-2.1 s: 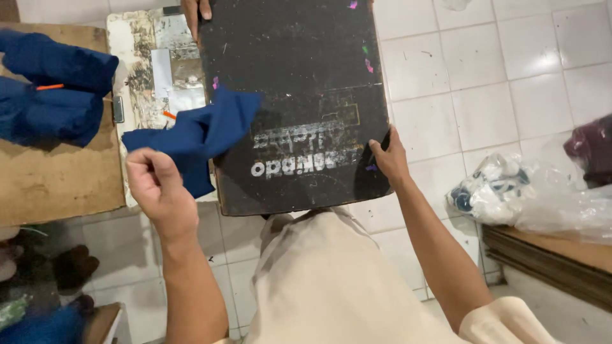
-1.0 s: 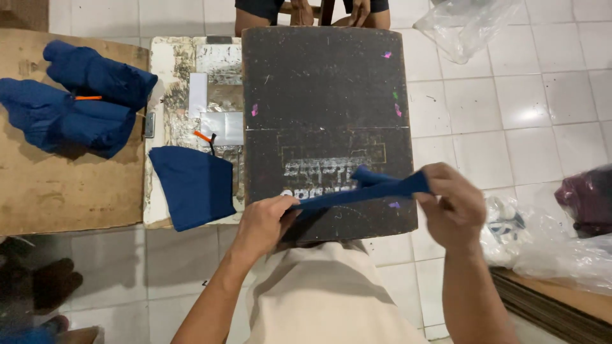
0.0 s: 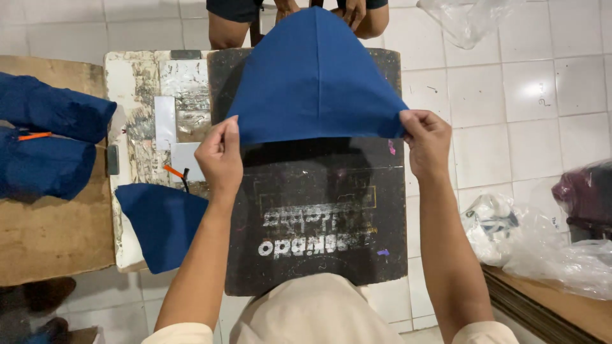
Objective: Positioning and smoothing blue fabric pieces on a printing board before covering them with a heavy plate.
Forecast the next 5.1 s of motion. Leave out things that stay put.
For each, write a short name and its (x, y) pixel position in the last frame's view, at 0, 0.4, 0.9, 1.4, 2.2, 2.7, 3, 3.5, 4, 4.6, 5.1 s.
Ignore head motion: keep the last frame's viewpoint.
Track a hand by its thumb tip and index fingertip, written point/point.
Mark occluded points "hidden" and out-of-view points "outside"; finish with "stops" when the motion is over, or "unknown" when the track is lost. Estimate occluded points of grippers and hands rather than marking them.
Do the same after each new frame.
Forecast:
blue fabric sleeve piece: (318, 84) (310, 109) (310, 110) (308, 107) (308, 109) (309, 111) (308, 113) (308, 118) stops
left hand: (228, 126)/(234, 117) (241, 131)/(226, 118) (226, 105)/(221, 104) (242, 143)/(231, 133) (241, 161)/(239, 157) (241, 162)/(241, 160) (241, 164)/(241, 162) (242, 168)/(241, 167) (243, 170)/(242, 169) (317, 190)/(317, 160) (307, 136)/(290, 108)
right hand: (404, 115)/(404, 115) (384, 118)/(397, 101) (387, 101)/(391, 95) (377, 149)/(386, 149) (381, 152)/(384, 148) (381, 157)/(382, 154) (383, 163)/(383, 157) (383, 169)/(382, 164) (385, 166)/(386, 161) (325, 193)/(328, 161) (335, 137)/(338, 108)

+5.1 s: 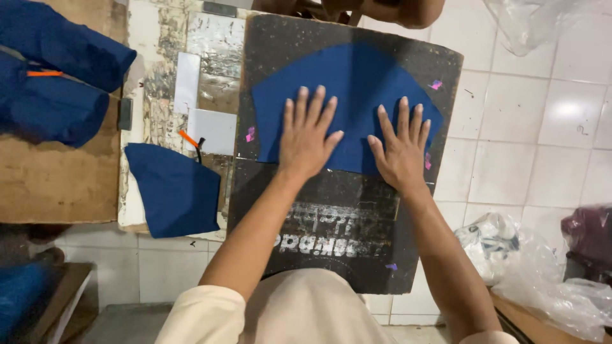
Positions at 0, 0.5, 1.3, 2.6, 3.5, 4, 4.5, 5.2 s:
blue fabric sleeve piece: (176, 187) (176, 187) (176, 187) (176, 187) (176, 187) (176, 187) (163, 188) (119, 184)
left hand: (340, 132)/(328, 97) (332, 131)/(317, 94) (335, 85)/(323, 49) (286, 229)/(276, 195) (201, 278)/(189, 266) (202, 224)/(199, 215) (195, 226)/(192, 224) (50, 189)/(53, 196)
right hand: (370, 138)/(381, 107) (356, 137)/(345, 100) (332, 128)/(331, 88) (369, 204)/(402, 176) (349, 313)/(350, 302) (326, 288)/(331, 277) (315, 299)/(321, 293) (331, 285)/(336, 277)

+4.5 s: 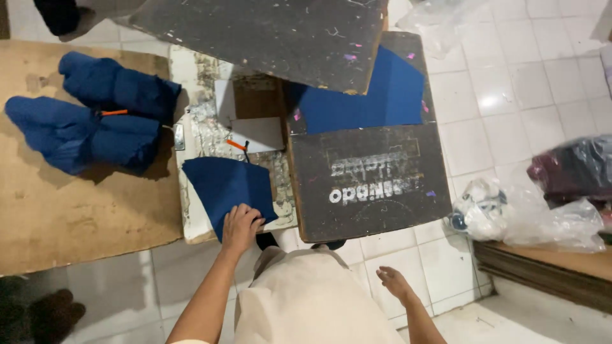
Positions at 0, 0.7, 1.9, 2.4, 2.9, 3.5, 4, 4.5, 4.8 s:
blue fabric sleeve piece: (229, 191) (195, 192) (321, 335) (353, 327) (441, 279) (443, 202) (407, 103) (384, 28) (358, 68)
left hand: (262, 220)/(258, 219) (148, 201)/(149, 208) outside (345, 322)/(329, 328) (451, 276)/(439, 269) (371, 231)/(373, 224) (347, 74)/(340, 76) (323, 53)/(323, 55) (313, 105)/(304, 91)
right hand: (376, 269)/(377, 268) (385, 250)/(385, 248) (435, 234)/(430, 235) (469, 213)/(465, 209) (480, 287)/(449, 238) (501, 176)/(501, 171) (482, 79)/(484, 83) (467, 44)/(451, 53) (410, 92)/(415, 85)

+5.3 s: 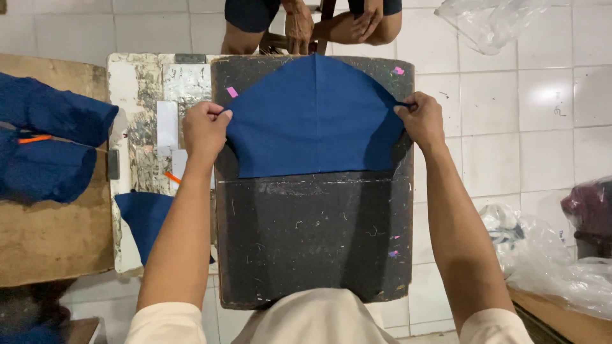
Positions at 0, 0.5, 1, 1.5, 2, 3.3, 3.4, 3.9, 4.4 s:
left hand: (228, 113)/(225, 111) (237, 151)/(227, 143) (243, 170)/(243, 167) (242, 172)/(242, 169) (243, 173)/(243, 173) (324, 174)/(321, 154) (320, 151)/(321, 132) (309, 205)/(321, 186) (250, 157)/(221, 130)
right hand: (396, 110)/(402, 102) (386, 160)/(399, 157) (389, 162)/(394, 160) (389, 169)/(393, 165) (390, 174)/(393, 170) (371, 158)/(369, 151) (363, 145)/(359, 132) (329, 187)/(307, 168) (323, 206)/(307, 176)

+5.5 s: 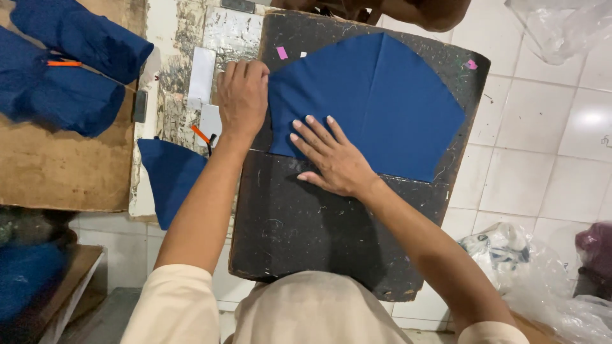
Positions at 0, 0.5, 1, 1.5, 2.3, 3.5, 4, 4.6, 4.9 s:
blue fabric sleeve piece: (170, 177) (170, 177) (170, 177) (170, 177) (170, 177) (170, 177) (170, 177) (173, 183) (138, 192)
left hand: (268, 77)/(267, 75) (319, 114)/(310, 75) (327, 116)/(317, 75) (346, 95)/(347, 60) (327, 153)/(324, 116) (211, 247)/(211, 249) (203, 214)/(199, 211) (174, 190)/(174, 192) (101, 164)/(98, 169)
right hand: (297, 179)/(289, 137) (307, 180)/(303, 140) (364, 158)/(364, 120) (349, 117)/(350, 74) (395, 178)/(424, 151) (351, 293)/(349, 289) (319, 286)/(320, 280) (326, 293)/(332, 285) (421, 297)/(432, 293)

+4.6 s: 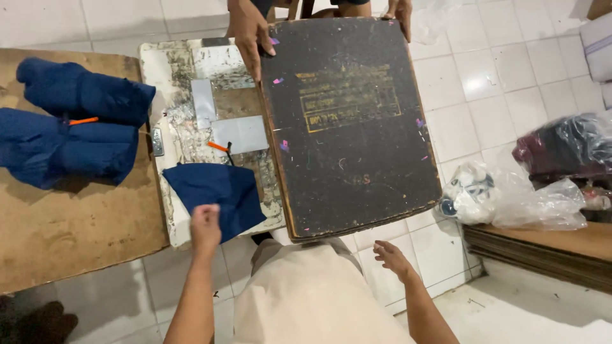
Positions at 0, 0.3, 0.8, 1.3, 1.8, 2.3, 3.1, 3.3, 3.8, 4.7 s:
blue fabric sleeve piece: (216, 196) (206, 192) (331, 226) (492, 262) (459, 199) (398, 81) (343, 51) (345, 53) (337, 64) (342, 56)
left hand: (216, 207)/(215, 210) (167, 180)/(164, 186) (289, 247)/(269, 243) (457, 248)/(448, 236) (364, 214)/(367, 209) (321, 62)/(327, 54) (296, 91)/(290, 82) (292, 78)/(275, 69) (262, 63)/(257, 64) (289, 106)/(288, 103)
right hand: (378, 243)/(377, 241) (448, 201)/(453, 198) (424, 175)/(426, 163) (479, 234)/(449, 182) (509, 180)/(518, 179) (473, 52)/(473, 58) (395, 84)/(398, 78) (397, 70)/(405, 56) (394, 56)/(399, 51) (399, 94)/(400, 92)

